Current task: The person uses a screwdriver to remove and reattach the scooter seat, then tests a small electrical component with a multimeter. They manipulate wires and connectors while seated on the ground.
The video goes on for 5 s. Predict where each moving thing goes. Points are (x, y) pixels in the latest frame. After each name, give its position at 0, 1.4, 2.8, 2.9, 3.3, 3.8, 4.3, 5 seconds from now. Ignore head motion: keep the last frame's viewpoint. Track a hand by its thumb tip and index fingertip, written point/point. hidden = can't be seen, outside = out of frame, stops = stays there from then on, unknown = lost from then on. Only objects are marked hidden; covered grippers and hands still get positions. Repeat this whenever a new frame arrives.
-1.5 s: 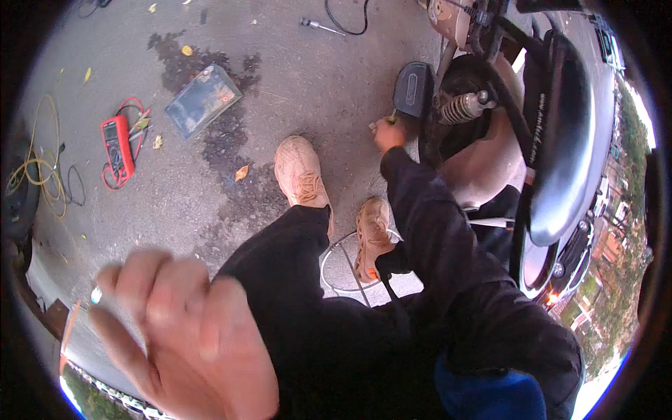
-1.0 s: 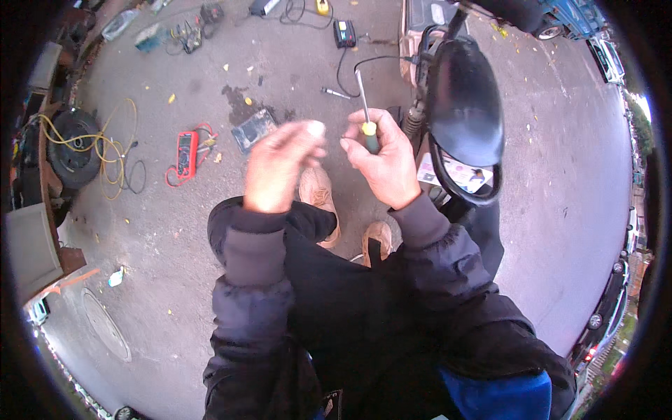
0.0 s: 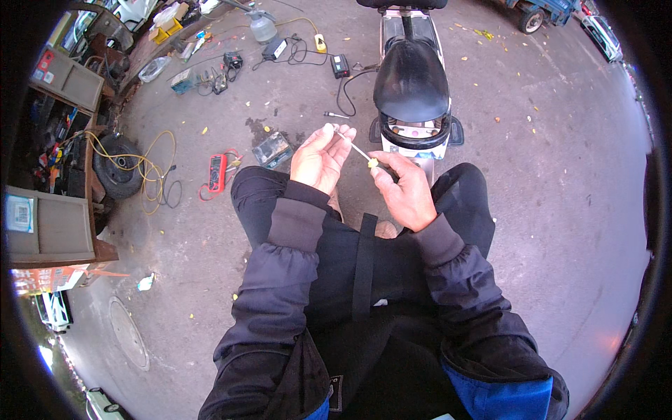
green and yellow screwdriver: (372, 163) (369, 134) (336, 150) (338, 153) (341, 154) (347, 154) (381, 144) (392, 127)
small metal screw: (335, 128) (381, 88) hidden hidden (346, 124) (354, 125) (397, 119) (404, 103)
left hand: (326, 128)/(331, 128) (349, 148)/(367, 147) (326, 158)/(332, 154) (327, 159)/(334, 156) (330, 163)/(336, 161) (335, 163)/(341, 162) (367, 151)/(372, 150) (377, 135)/(384, 132)
right hand: (377, 171)/(374, 155) (372, 144)/(365, 128) (387, 106)/(384, 95) (390, 105)/(385, 91) (398, 76)/(421, 53) (377, 82)/(388, 44) (411, 93)/(413, 61) (411, 78)/(428, 54)

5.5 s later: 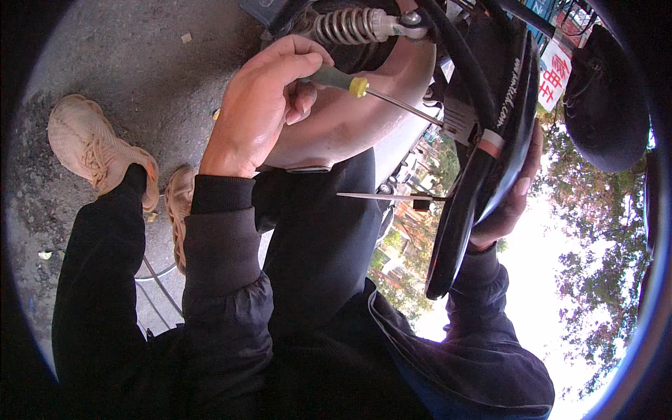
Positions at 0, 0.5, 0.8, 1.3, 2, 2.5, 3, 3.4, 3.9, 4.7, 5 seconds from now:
green and yellow screwdriver: (358, 87) (297, 42) (251, 18) (258, 56) (252, 182) (283, 77) (340, 49) (356, 90) (370, 82) (348, 85) hidden
small metal screw: (447, 126) (393, 38) outside (340, 26) (331, 109) (395, 93) (443, 85) (422, 130) (441, 120) (560, 128) hidden
left hand: (308, 58)/(323, 64) (249, 25)/(269, 25) (197, 24)/(214, 16) (204, 52)/(219, 47) (192, 213)/(209, 177) (226, 81)/(246, 74) (282, 27)/(303, 32) (315, 78)/(316, 62) (332, 75)/(333, 57) (165, 136)/(183, 66) unknown
right hand: (529, 180)/(531, 123) (532, 45)/(531, 39) (498, 22)/(503, 8) (485, 30)/(509, 21) (478, 6)/outside (504, 11)/(488, 1) (533, 23)/(497, 14) (539, 26)/(501, 16) (535, 30)/(496, 15) (497, 17)/(487, 6) (468, 7)/outside

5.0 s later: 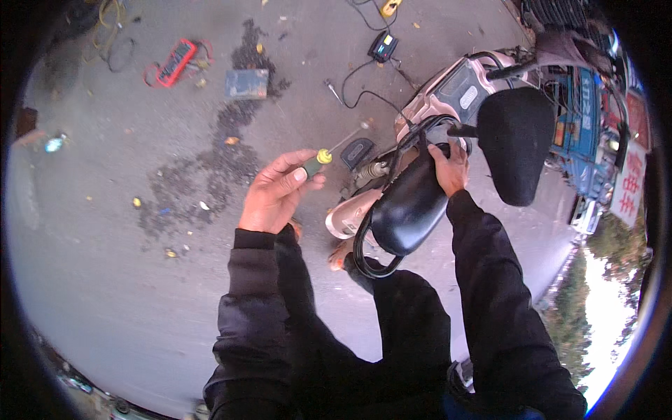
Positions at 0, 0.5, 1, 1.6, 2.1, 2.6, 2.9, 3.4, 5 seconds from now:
green and yellow screwdriver: (323, 157) (476, 212) (508, 243) (560, 353) (550, 404) (533, 382) (551, 367) (581, 328) (548, 386)
small metal screw: (364, 126) (454, 182) (516, 234) (570, 342) (564, 395) (550, 373) (565, 357) hidden hidden
left hand: (301, 172)/(309, 154) (460, 230)/(462, 204) (510, 161)/(502, 149) unknown
right hand: (432, 148)/(452, 139) (479, 247)/(479, 205) (504, 256)/(503, 238) (557, 360)/(559, 348) (549, 410)/(549, 398) (532, 390)/(529, 377) (549, 372)/(550, 361) (578, 342)/(579, 328) unknown

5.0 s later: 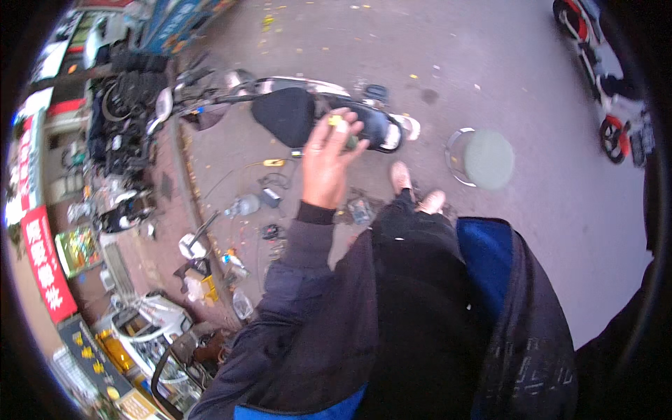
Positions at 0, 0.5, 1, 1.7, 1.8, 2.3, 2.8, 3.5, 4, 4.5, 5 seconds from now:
green and yellow screwdriver: (336, 123) (370, 139) (402, 127) (410, 91) (410, 92) (403, 125) (426, 137) (402, 162) (378, 156) stops
small metal screw: hidden (346, 100) (375, 97) (395, 96) (394, 97) (385, 135) (408, 146) (382, 151) (360, 157) hidden hidden
left hand: (340, 125)/(343, 111) (374, 143)/(377, 130) (406, 128)/(409, 118) (412, 89)/(407, 83) (400, 97)/(391, 90) (347, 108)/(335, 102) (344, 106)/(340, 102) (351, 104)/(349, 101) (345, 115)/(337, 100) (342, 121)/(335, 108) (341, 122)/(335, 110)

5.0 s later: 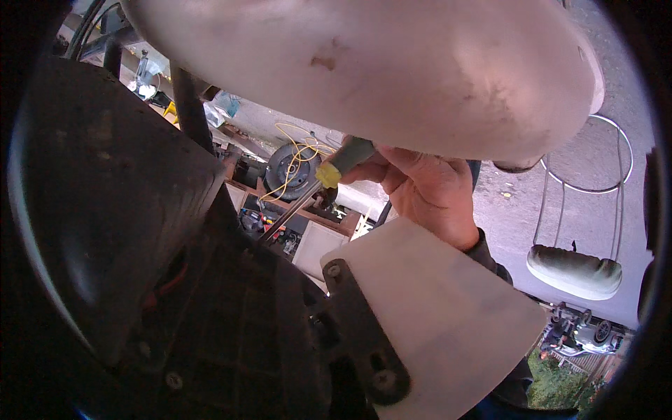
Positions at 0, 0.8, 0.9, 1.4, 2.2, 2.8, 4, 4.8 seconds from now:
green and yellow screwdriver: (328, 175) (308, 173) (303, 173) (294, 176) (289, 164) (286, 165) (302, 152) hidden
left hand: (106, 325)/(28, 228) (99, 323)/(29, 237) (97, 323)/(28, 239) (92, 324)/(26, 255) (74, 369)/(19, 230) (102, 393)/(51, 244) (112, 383)/(53, 248) (98, 331)/(45, 298)
right hand: (397, 140)/(367, 119) (374, 147)/(349, 124) (368, 148)/(343, 126) (346, 170)/(325, 151) (317, 137)/(305, 118) (320, 124)/(307, 120) (338, 105)/(328, 104) (372, 61)/(339, 49)

